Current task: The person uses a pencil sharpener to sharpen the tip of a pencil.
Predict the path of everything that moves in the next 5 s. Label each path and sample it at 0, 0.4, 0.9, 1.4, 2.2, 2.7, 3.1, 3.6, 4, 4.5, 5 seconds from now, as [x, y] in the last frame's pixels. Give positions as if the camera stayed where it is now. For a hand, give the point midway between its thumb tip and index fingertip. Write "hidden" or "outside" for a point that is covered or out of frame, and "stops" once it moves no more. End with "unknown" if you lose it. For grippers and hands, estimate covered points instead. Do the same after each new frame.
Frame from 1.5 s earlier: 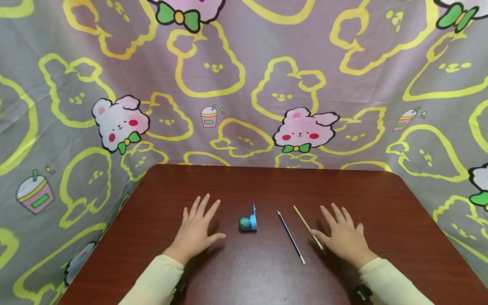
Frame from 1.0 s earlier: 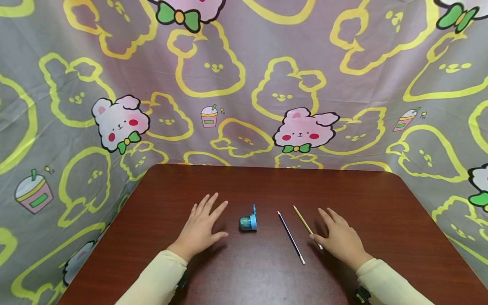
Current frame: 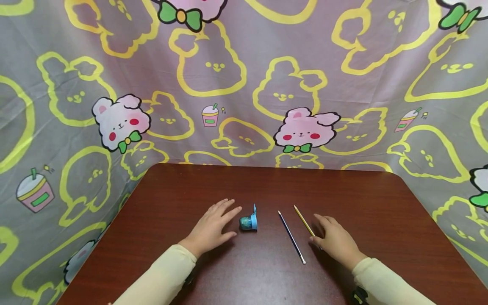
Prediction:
yellow striped pencil: [308, 227] [308, 227] [308, 227] [308, 227] [308, 227] [311, 228] [310, 228] [311, 226] [312, 220] [312, 212] [312, 210]
left hand: [238, 222] [242, 223] [247, 223] [250, 225] [253, 228] [253, 227] [253, 227] [254, 226] [252, 223] [251, 219] [249, 220]
right hand: [313, 228] [312, 229] [313, 232] [312, 234] [311, 236] [311, 236] [313, 237] [317, 234] [319, 228] [322, 222] [323, 220]

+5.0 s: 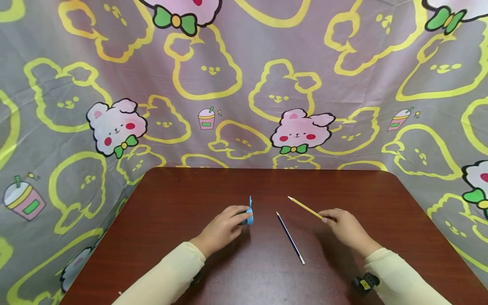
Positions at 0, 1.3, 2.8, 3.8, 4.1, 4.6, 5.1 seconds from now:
yellow striped pencil: [310, 210] [301, 213] [285, 221] [280, 220] [279, 219] stops
right hand: [321, 220] [313, 220] [298, 226] [292, 225] [290, 222] stops

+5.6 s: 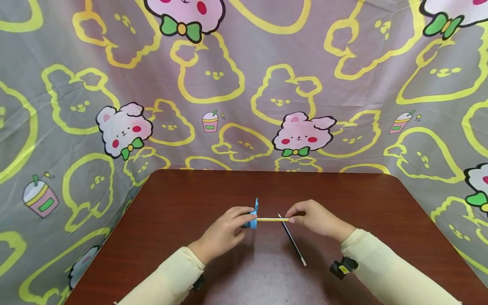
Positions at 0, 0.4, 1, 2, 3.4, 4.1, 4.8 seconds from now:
yellow striped pencil: [276, 219] [276, 219] [273, 217] [274, 223] [272, 227] stops
right hand: [287, 221] [287, 220] [290, 219] [292, 227] [290, 230] [289, 231] [288, 234]

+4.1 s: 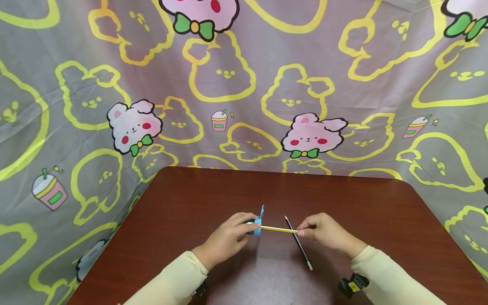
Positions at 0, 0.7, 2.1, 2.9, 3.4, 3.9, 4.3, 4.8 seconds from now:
yellow striped pencil: [279, 230] [278, 231] [277, 223] [278, 228] [277, 221] [276, 225] [277, 223] [275, 220]
right hand: [296, 234] [296, 237] [293, 227] [295, 233] [292, 223] [293, 230] [292, 226] [294, 223]

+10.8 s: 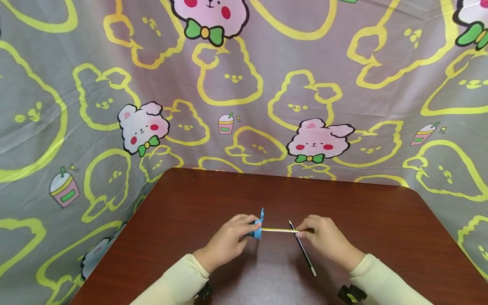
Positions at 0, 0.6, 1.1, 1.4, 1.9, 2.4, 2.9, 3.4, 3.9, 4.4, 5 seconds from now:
right hand: [296, 235] [295, 222] [296, 236] [296, 234] [299, 227] [296, 234] [298, 224] [297, 235] [298, 224] [297, 235] [298, 224]

